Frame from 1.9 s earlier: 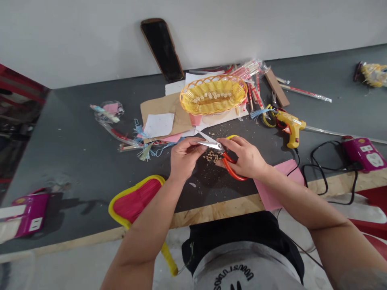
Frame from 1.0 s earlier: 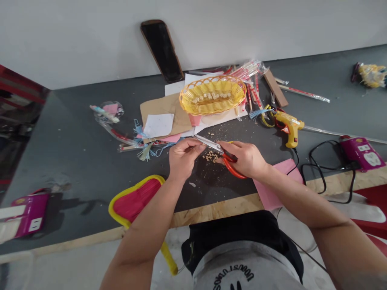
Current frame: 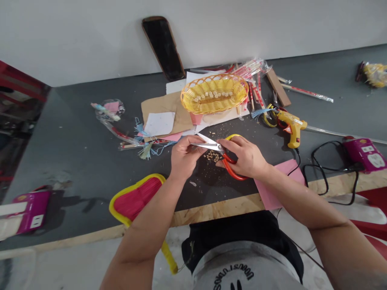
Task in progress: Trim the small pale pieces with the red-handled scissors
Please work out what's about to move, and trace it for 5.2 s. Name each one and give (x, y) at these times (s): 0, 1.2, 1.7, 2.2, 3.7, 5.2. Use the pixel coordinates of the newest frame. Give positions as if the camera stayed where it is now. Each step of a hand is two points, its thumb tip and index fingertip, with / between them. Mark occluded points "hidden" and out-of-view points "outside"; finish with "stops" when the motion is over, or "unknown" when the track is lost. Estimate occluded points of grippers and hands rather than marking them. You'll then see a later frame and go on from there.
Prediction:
left hand: (209, 146)/(203, 144) (211, 145)/(206, 143) (213, 146)/(208, 147) (211, 147)/(206, 147) (213, 149)/(210, 150) (214, 149)/(211, 151)
right hand: (216, 162)/(217, 142) (216, 162)/(218, 141) (217, 163)/(218, 142) (217, 162)/(218, 144) (216, 164)/(217, 142) (215, 163)/(225, 144)

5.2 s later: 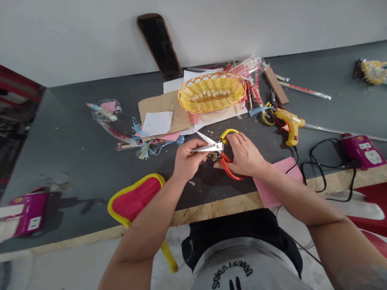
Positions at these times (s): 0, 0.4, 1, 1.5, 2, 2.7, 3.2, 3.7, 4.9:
right hand: (213, 162)/(223, 142) (214, 162)/(225, 147) (213, 161)/(225, 144) (214, 162)/(224, 147) (214, 158)/(225, 145) (212, 163)/(224, 147) (214, 160)/(225, 149) (211, 162)/(223, 143) (215, 162)/(226, 150)

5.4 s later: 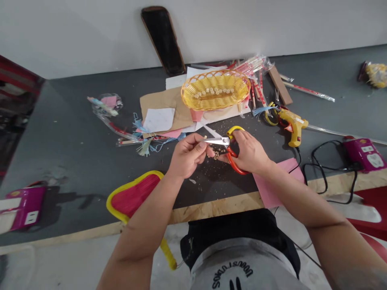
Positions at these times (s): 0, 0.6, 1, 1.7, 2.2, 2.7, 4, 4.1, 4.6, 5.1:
left hand: (210, 143)/(206, 145) (213, 144)/(212, 146) (214, 145)/(214, 149) (215, 145)/(214, 150) (213, 143)/(212, 147) (213, 142)/(211, 148) (214, 143)/(211, 150) (213, 142)/(210, 150) (210, 140)/(205, 142) (214, 143)/(212, 146)

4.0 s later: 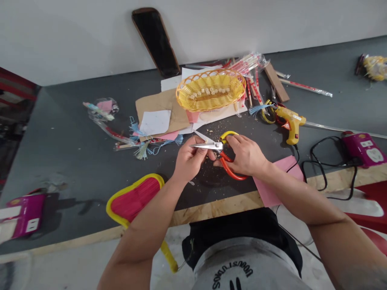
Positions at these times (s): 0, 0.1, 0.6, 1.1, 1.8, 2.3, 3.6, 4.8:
left hand: (210, 144)/(208, 151) (210, 143)/(207, 151) (206, 141)/(201, 143) (210, 144)/(208, 147) stops

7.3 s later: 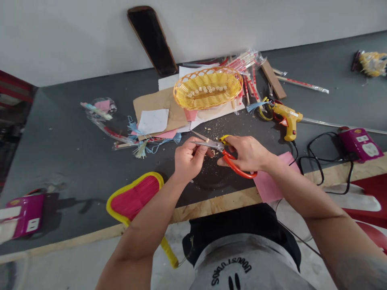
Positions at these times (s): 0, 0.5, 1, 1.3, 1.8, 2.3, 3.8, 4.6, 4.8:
scissors with red and yellow handles: (223, 150) (228, 135) (237, 129) (237, 128) (233, 131) (233, 131) (235, 132) (225, 136) (225, 138)
small pale piece: (207, 141) (204, 137) (206, 138) (210, 139) (215, 142) (217, 150) (199, 137) (195, 134) (192, 132)
left hand: (209, 143)/(210, 151) (208, 140)/(206, 143) (205, 139)/(206, 139) (206, 141)/(209, 141) (210, 144)/(213, 145) (214, 148)/(217, 151) (198, 137)/(194, 138) (197, 136)/(192, 133) (194, 134)/(191, 130)
right hand: (215, 163)/(230, 154) (220, 146)/(228, 136) (237, 140)/(241, 129) (237, 139)/(244, 128) (229, 135)/(225, 133) (216, 146)/(220, 153) (238, 139)/(236, 125) (224, 149)/(223, 124) (219, 155)/(220, 127)

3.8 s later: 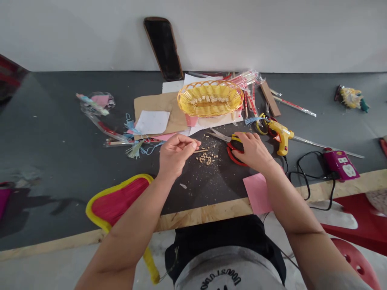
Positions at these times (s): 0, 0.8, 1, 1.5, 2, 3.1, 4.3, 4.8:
scissors with red and yellow handles: (232, 142) (224, 145) (223, 147) (215, 153) stops
left hand: (198, 143)/(194, 144) (197, 142)/(192, 139) (195, 141)/(192, 136) (198, 147)/(187, 140) (201, 147)/(185, 139) (203, 146)/(185, 133) (204, 148)/(183, 139) (203, 146)/(181, 139)
right hand: (234, 149)/(234, 135) (222, 158)/(223, 133) (217, 163)/(220, 136) (212, 170)/(213, 140) (212, 169)/(213, 143) (213, 165)/(213, 142) stops

